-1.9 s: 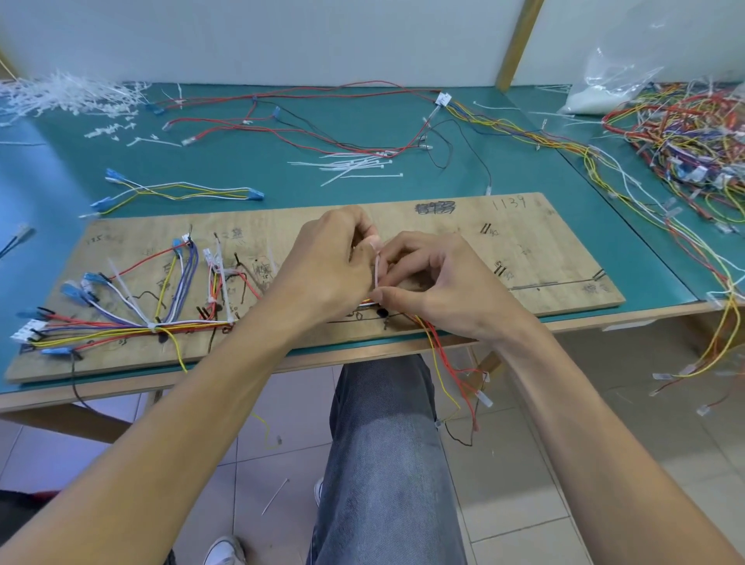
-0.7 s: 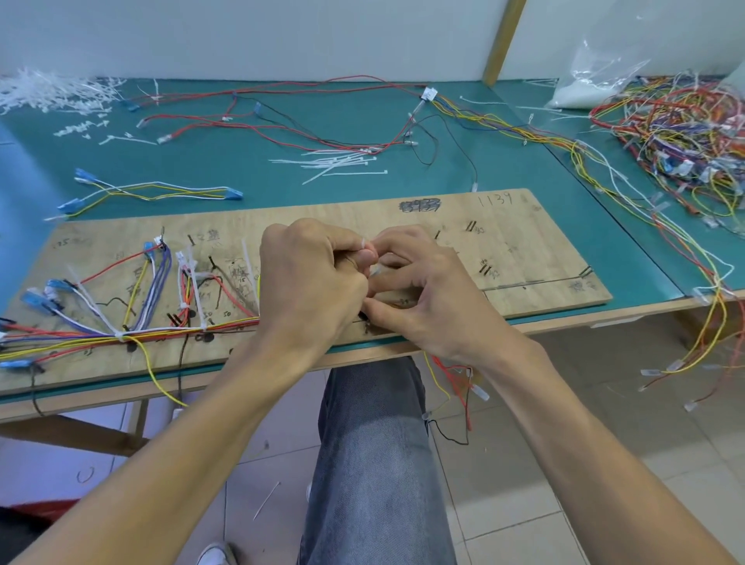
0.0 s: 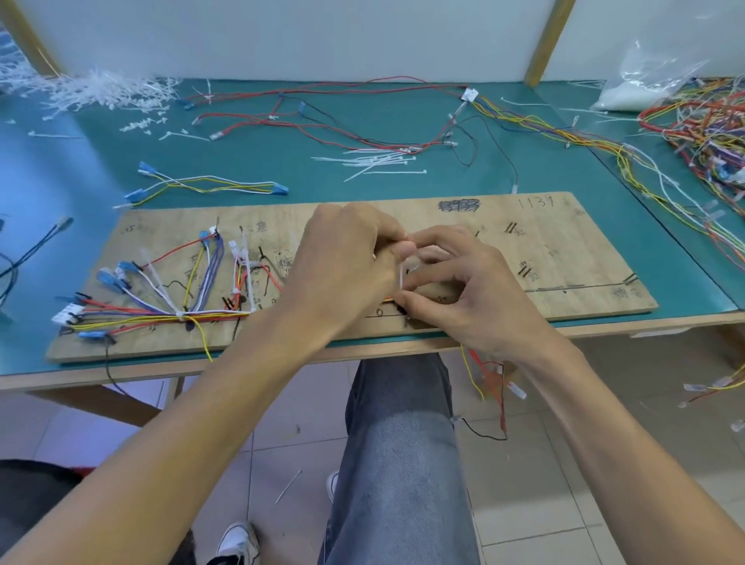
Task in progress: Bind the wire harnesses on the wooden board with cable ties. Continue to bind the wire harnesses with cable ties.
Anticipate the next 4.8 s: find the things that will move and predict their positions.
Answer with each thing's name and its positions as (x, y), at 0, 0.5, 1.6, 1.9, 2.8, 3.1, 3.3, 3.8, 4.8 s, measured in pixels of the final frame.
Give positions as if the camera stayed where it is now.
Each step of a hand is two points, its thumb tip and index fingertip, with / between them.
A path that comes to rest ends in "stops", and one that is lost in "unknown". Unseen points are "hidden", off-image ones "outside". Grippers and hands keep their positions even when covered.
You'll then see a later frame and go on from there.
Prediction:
multicolored wire harness: (250, 311) (239, 287) (251, 310) (241, 311) (243, 311) (247, 310) (248, 309) (253, 310) (313, 305)
left hand: (412, 244)/(413, 246) (385, 317)/(360, 293) (158, 405)/(168, 427) (167, 385)/(182, 400) (220, 309)/(225, 316) (218, 322)/(224, 330) (208, 331)/(202, 349) (199, 324)/(230, 317) (297, 351)/(285, 315)
right hand: (400, 297)/(401, 292) (394, 297)/(400, 299) (246, 402)/(229, 431) (211, 430)/(198, 471) (378, 298)/(377, 317) (414, 287)/(403, 298) (407, 303)/(404, 304) (415, 309)/(407, 303) (412, 319)/(411, 312)

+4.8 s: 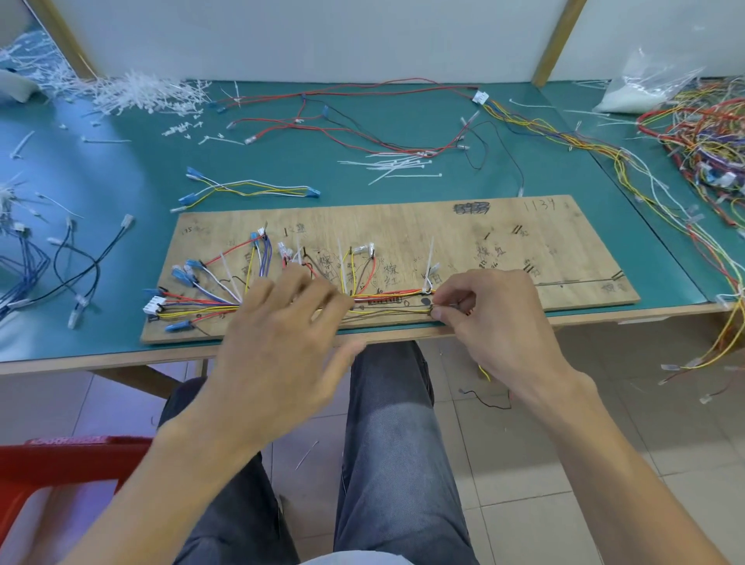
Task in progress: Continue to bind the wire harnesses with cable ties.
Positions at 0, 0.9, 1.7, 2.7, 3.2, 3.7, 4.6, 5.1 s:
multicolored wire harness: (353, 298) (316, 299) stops
left hand: (347, 336)/(335, 307) (305, 309)/(294, 328) (308, 310)/(307, 326) (307, 306)/(290, 324) (305, 303)/(291, 321) (307, 304)/(291, 323) (306, 306)/(296, 319) (300, 315)/(295, 325)
right hand: (435, 310)/(434, 305) (434, 313)/(434, 308) (435, 313)/(436, 311) (429, 312)/(432, 306) (443, 304)/(438, 290) (430, 171)/(433, 166) (421, 245)/(395, 240) (381, 252)/(353, 254)

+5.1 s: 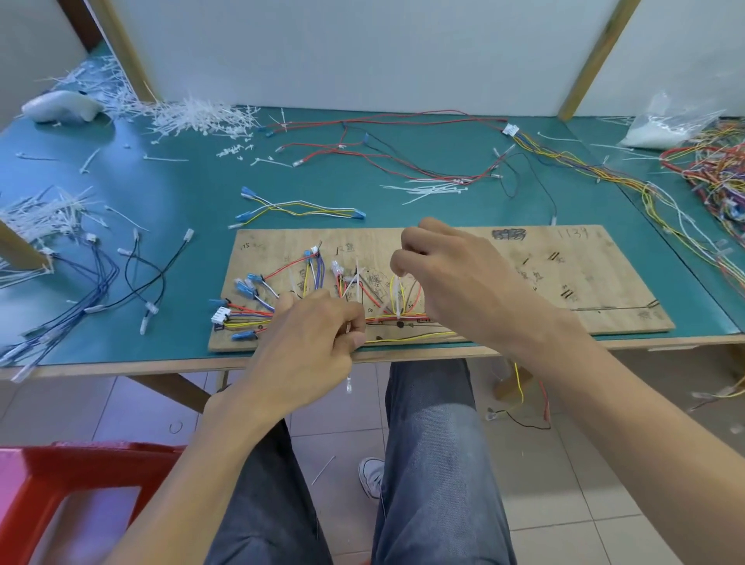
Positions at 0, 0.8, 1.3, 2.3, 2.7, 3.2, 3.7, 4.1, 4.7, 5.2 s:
multicolored wire harness: (370, 318) (357, 294) (360, 298) (372, 316) (381, 315) (367, 308) (368, 306) stops
white cable tie: hidden (380, 344) (370, 351) (374, 331) (382, 334) (381, 321) stops
left hand: (357, 330)/(355, 339) (379, 324)/(370, 326) (379, 324)/(375, 319) (377, 326)/(374, 335) (385, 321)/(380, 324) (378, 323)/(378, 319) (376, 324)/(380, 320) stops
right hand: (439, 274)/(412, 275) (384, 305)/(378, 295) (386, 310)/(382, 296) (383, 357)/(376, 355) (378, 355)/(372, 354) (378, 328)/(370, 344) (380, 328)/(375, 348) (380, 323)/(374, 340) (383, 321)/(389, 315) (383, 319)/(380, 318)

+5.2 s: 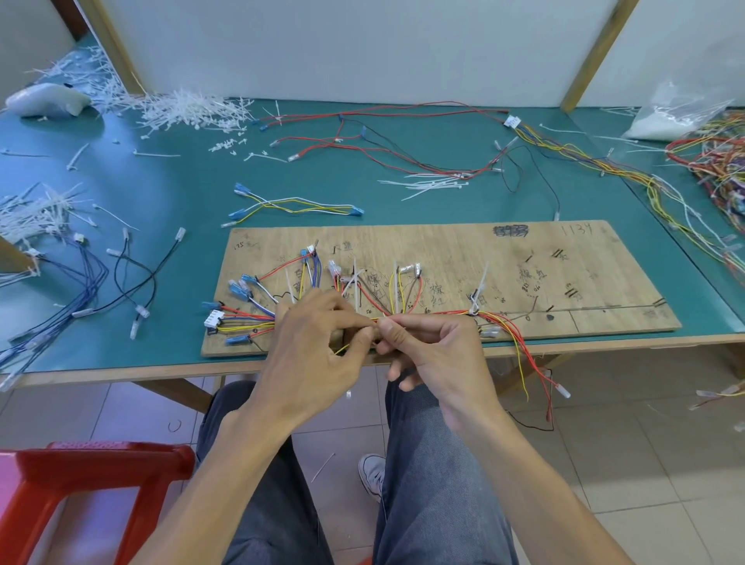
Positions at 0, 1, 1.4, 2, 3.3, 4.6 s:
wooden board: (432, 284) (432, 284) (432, 284) (432, 284) (387, 290) (357, 288)
multicolored wire harness: (372, 309) (389, 313) (393, 316) (366, 321) (308, 330) (262, 332)
white cable tie: (381, 320) (389, 309) (392, 312) (386, 316) (310, 315) (310, 315)
left hand: (373, 325)/(382, 325) (373, 286)/(381, 291) (367, 285)/(383, 283) (342, 279)/(350, 279) (273, 315)/(271, 323) (397, 319)/(372, 309)
right hand: (382, 322)/(379, 320) (387, 324)/(382, 325) (384, 336)/(374, 334) (382, 341)/(382, 335) (430, 313)/(422, 318) (450, 335)/(449, 339)

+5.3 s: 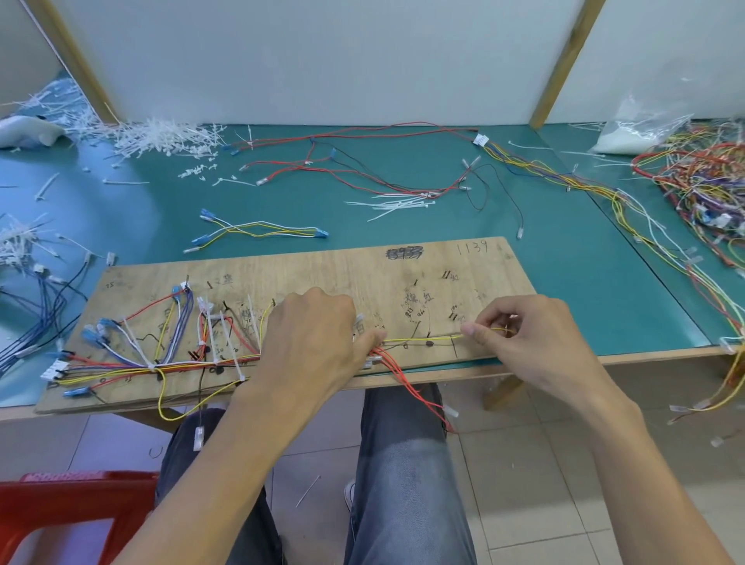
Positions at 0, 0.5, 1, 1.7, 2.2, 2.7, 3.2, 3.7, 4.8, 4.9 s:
multicolored wire harness: (221, 362) (224, 360) (225, 361) (226, 360) (227, 360) (244, 359) (250, 357) (253, 356) stops
left hand: (384, 332)/(337, 338) (374, 357)/(329, 352) (375, 354)/(327, 348) (378, 342)/(331, 339) (379, 316)/(337, 328) (511, 317)/(510, 340) (502, 310)/(511, 325) (494, 318)/(502, 342) (489, 329)/(501, 347) (491, 326)/(502, 350)
right hand: (462, 323)/(480, 337) (491, 309)/(500, 315) (535, 310)/(529, 301) (541, 314)/(542, 305) (543, 308)/(533, 302) (513, 312)/(522, 292) (509, 309)/(519, 288) (505, 314)/(508, 294) (508, 326)/(512, 311) (508, 330)/(513, 315)

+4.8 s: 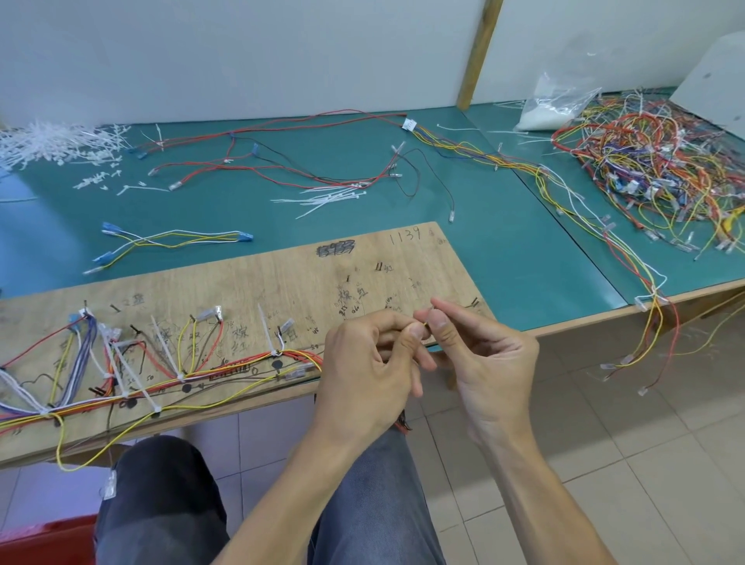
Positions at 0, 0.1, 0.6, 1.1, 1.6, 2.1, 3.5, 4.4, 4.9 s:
left hand: (414, 321)/(428, 338) (417, 318)/(428, 341) (437, 323)/(440, 324) (373, 339)/(381, 317) (367, 333)/(369, 315) (367, 335)/(376, 326) (335, 350)/(342, 344) (319, 344)/(324, 351) (315, 333)/(321, 343)
right hand: (432, 317)/(435, 300) (433, 320)/(437, 304) (459, 312)/(466, 302) (465, 303)/(472, 291) (468, 302)/(472, 288) (472, 299)/(476, 285) (461, 331)/(462, 296) (361, 382)/(370, 366) (416, 361)/(411, 364)

